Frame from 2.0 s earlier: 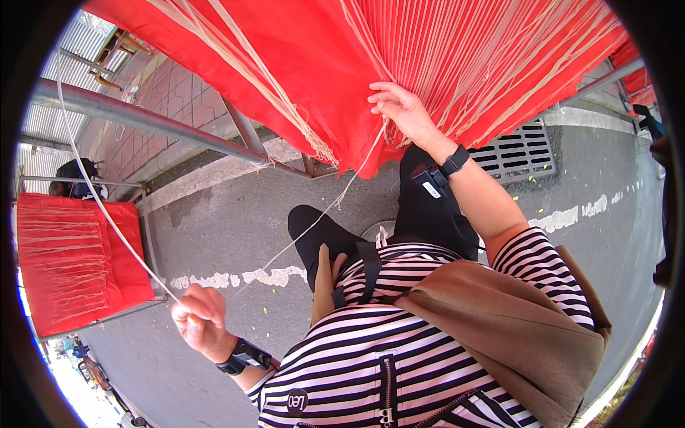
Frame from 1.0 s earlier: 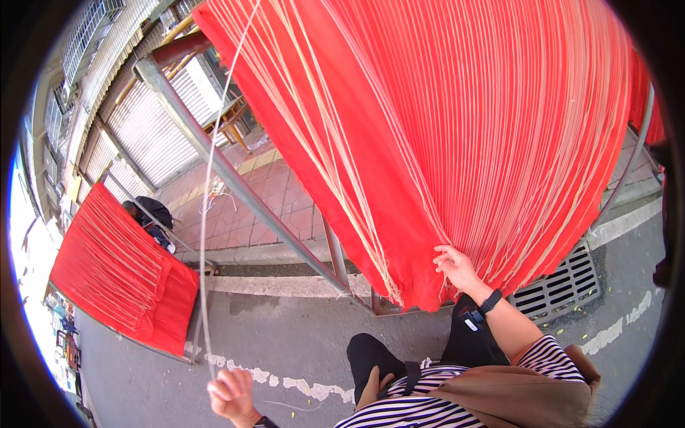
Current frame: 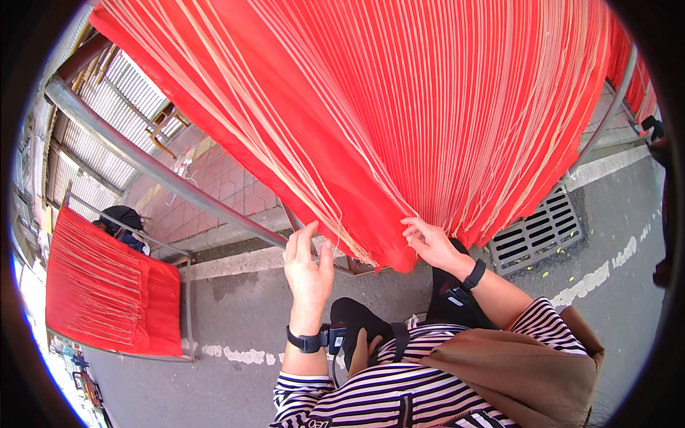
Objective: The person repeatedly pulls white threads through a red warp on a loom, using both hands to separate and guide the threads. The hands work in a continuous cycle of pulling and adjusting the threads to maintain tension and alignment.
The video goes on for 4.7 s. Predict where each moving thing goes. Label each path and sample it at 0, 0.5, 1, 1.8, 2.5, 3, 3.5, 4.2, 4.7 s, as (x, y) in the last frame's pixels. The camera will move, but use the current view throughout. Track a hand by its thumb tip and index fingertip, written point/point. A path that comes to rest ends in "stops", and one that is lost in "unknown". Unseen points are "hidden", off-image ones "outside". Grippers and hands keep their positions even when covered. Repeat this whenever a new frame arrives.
long white strand: hidden hidden hidden (327, 131) (321, 133) (324, 159) (326, 162) (311, 134) (215, 136)
left hand: (327, 245)/(317, 226) (365, 159)/(357, 159) (356, 166)/(349, 162) (348, 200)/(348, 194) (360, 186)/(358, 185) (356, 236)/(356, 233) (352, 277)/(353, 277) (329, 289)/(349, 288) (253, 375)/(267, 373)
right hand: (410, 239)/(404, 222) (409, 254)/(402, 237) (411, 262)/(404, 247) (406, 232)/(397, 219) (401, 216)/(395, 201) (388, 229)/(380, 214) (379, 241)/(373, 226) (376, 243)/(367, 218) (393, 207)/(390, 177)

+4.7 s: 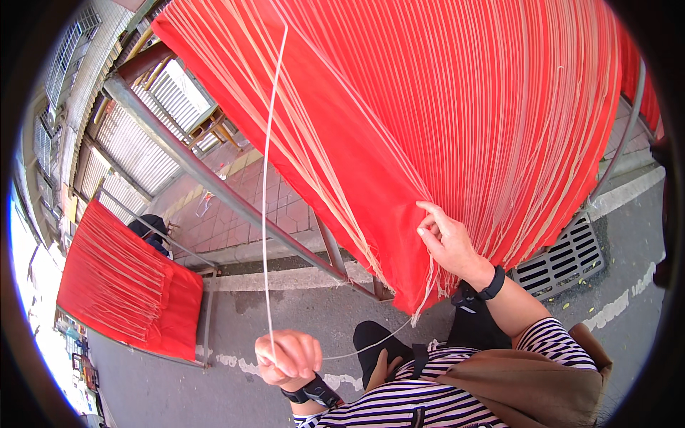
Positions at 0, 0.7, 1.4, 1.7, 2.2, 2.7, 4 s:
long white strand: (267, 155) (120, 197) (302, 198) (318, 197) hidden hidden hidden
left hand: (277, 372)/(290, 373) (163, 403)/(173, 407) (349, 299)/(354, 294) (358, 272)/(362, 267) (366, 264)/(356, 246) (408, 257)/(394, 242) (408, 270)/(407, 261)
right hand: (421, 233)/(420, 205) (426, 220)/(426, 191) (421, 241)/(418, 224) (423, 237)/(424, 226) (431, 378)/(399, 380) (457, 417)/outside (418, 270)/(417, 251)

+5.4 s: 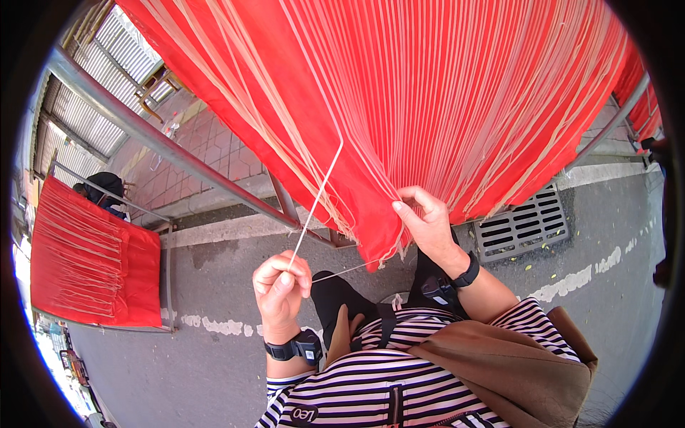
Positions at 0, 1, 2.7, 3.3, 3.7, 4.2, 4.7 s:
long white strand: (340, 146) (212, 112) (251, 120) (286, 141) (289, 141) hidden hidden
left hand: (285, 275)/(302, 274) (178, 318)/(194, 319) (296, 263)/(301, 258) (344, 221)/(348, 217) (341, 213)/(338, 205) (389, 194)/(386, 188) (388, 191)/(384, 187)
right hand: (395, 205)/(394, 198) (435, 164)/(434, 160) (416, 191)/(415, 184) (411, 196)/(410, 189) (408, 203)/(408, 196) (403, 215)/(403, 206) (399, 214)/(400, 206)

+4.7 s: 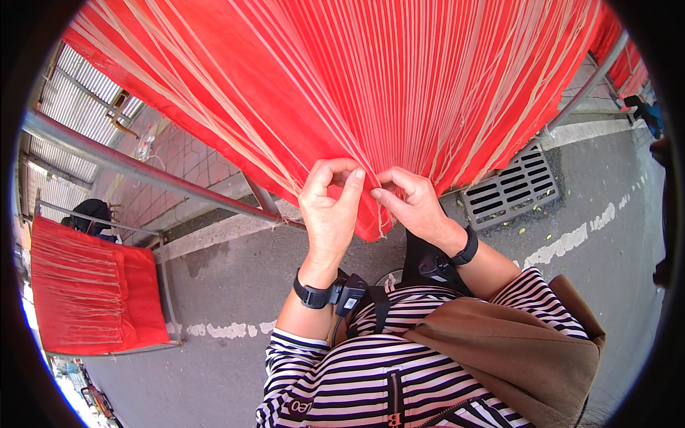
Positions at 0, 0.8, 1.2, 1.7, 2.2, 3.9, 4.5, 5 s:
long white strand: (310, 107) (309, 124) (311, 130) (306, 120) (234, 106) (174, 154) (255, 118) (268, 124)
left hand: (359, 172)/(354, 169) (342, 194)/(337, 190) (335, 199)/(334, 196) (315, 225)/(329, 220) (258, 313)/(282, 312) (255, 260)/(266, 258) (318, 182)/(323, 178) (331, 157)/(332, 151)
right hand: (375, 194)/(375, 186) (374, 195)/(372, 180) (357, 195)/(355, 183) (366, 171)/(366, 164) (374, 163)/(373, 156) (381, 154)/(379, 151) (388, 176)/(385, 173) (386, 184)/(383, 182)

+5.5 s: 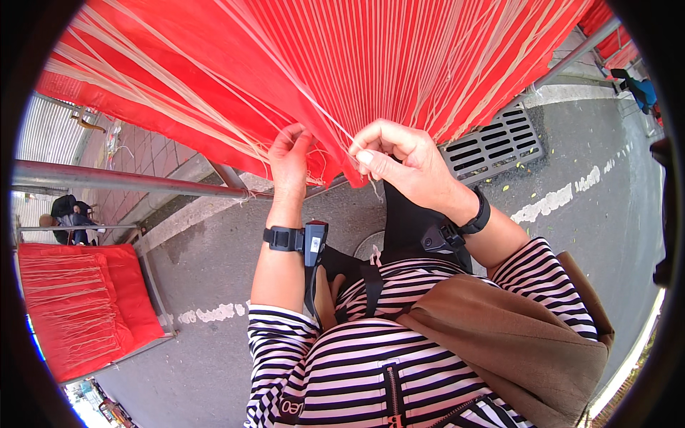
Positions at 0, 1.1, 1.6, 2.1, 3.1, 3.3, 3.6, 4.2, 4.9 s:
long white strand: (316, 105) (287, 114) (257, 102) (234, 141) (156, 177) (142, 166) (125, 122) hidden (47, 300)
left hand: (305, 130)/(307, 123) (293, 208)/(281, 187) (296, 212)/(317, 213) (244, 258)/(276, 256) (168, 303)/(194, 297) (157, 316)/(181, 308) (172, 400)/(195, 375) outside outside
right hand: (360, 156)/(353, 155) (346, 218)/(338, 219) (341, 239)/(336, 232) (350, 196)/(341, 178) (358, 219)/(358, 219) (358, 217)/(357, 215) (350, 211)/(348, 209) (334, 158)/(335, 153) (325, 131)/(332, 114)

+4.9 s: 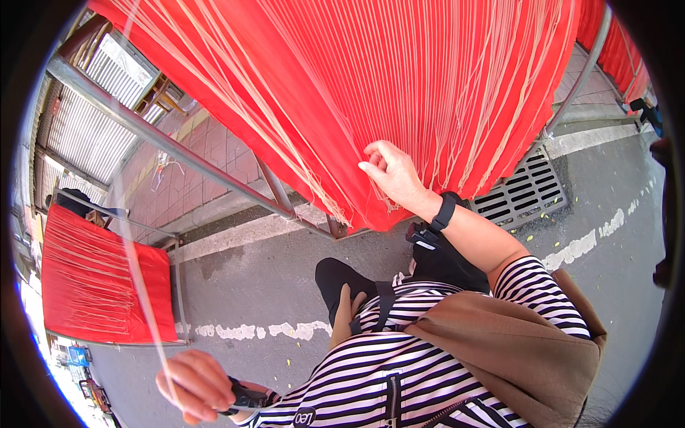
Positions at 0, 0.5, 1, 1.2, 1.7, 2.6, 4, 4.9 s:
long white strand: (120, 209) (254, 129) (289, 122) (292, 128) (288, 140) hidden hidden hidden
long white strand: hidden hidden hidden hidden hidden (346, 168) (157, 136) (34, 219)
left hand: (192, 423)/(211, 411) (307, 230)/(319, 232) (313, 186)/(328, 189) (305, 180)/(325, 183) (336, 195)/(341, 195) (349, 225)/(358, 227) outside unknown
right hand: (363, 166)/(369, 154) (367, 169)/(370, 163) (369, 187)/(373, 183) (369, 191)/(373, 186) (375, 203)/(378, 199) (357, 261)/(360, 255) (375, 188)/(379, 185) (376, 191)/(379, 187)

